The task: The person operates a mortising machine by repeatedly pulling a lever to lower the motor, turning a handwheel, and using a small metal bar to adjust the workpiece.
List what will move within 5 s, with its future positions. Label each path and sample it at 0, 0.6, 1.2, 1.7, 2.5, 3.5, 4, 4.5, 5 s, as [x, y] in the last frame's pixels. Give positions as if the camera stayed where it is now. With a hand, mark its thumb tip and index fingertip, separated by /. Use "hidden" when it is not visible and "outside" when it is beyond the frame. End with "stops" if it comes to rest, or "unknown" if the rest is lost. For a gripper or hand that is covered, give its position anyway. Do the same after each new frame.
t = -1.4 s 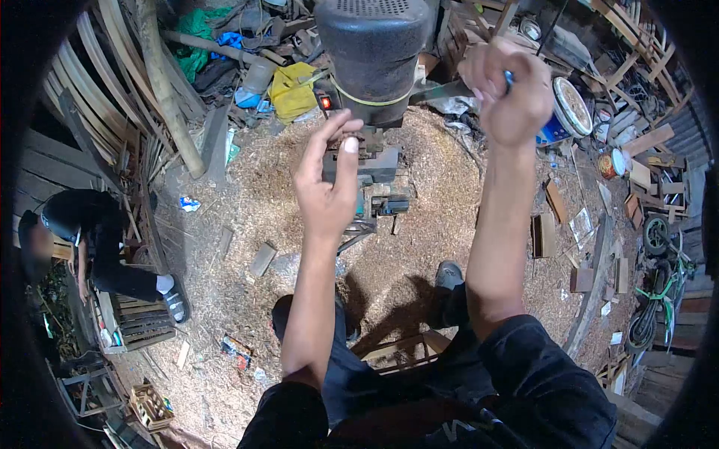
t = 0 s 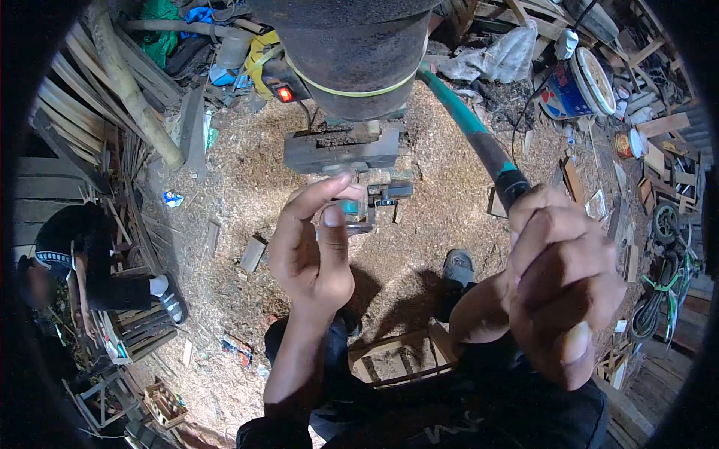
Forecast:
green machine lever with black grip: [479, 137] [482, 124] outside stops
dark gray mortiser motor head: [355, 54] [344, 30] [348, 40] stops
metal handwheel: [357, 226] [357, 226] [357, 226] [357, 226] [357, 226] [342, 219] [341, 224] [342, 223] [358, 223]
left hand: [338, 209]/[340, 178] [314, 192]/[311, 162] [300, 185]/[299, 161] [339, 220]/[317, 186] [291, 145]/[272, 91] [327, 204]/[337, 204] [317, 221]/[322, 225] [332, 233]/[325, 243] [353, 249]/[345, 249]
right hand: [563, 357]/[538, 318] [582, 341]/[562, 296] [507, 59]/[521, 26] [419, 209]/[422, 193] [397, 228]/[406, 214] [354, 204]/[360, 208] [355, 205]/[359, 208] [359, 204]/[362, 206] [381, 205]/[379, 206]

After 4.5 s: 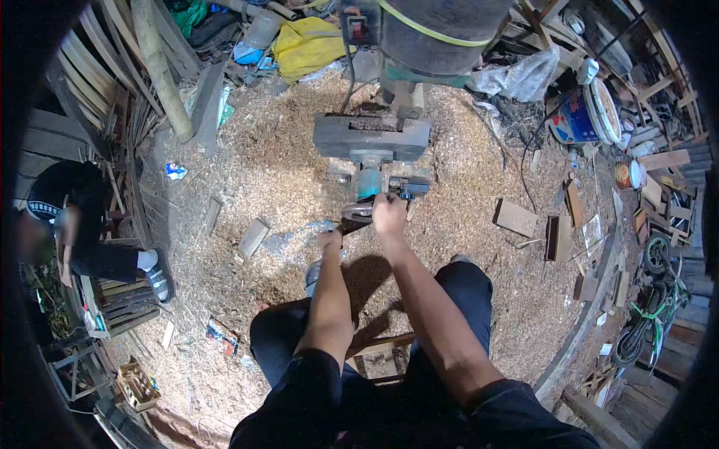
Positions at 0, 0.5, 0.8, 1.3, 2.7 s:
metal handwheel: [361, 211] [378, 213] [379, 210] [400, 258] [384, 213]
small dark metal bar: [351, 227] [374, 231] [382, 226] [391, 281] [387, 225]
left hand: [340, 224]/[330, 234] [369, 238]/[360, 238] [378, 246]/[358, 232] [382, 291]/[374, 273] [385, 239]/[373, 233]
right hand: [382, 192]/[383, 196] [404, 196]/[400, 198] [445, 199]/[441, 196] [441, 248]/[443, 236] [409, 235]/[408, 203]

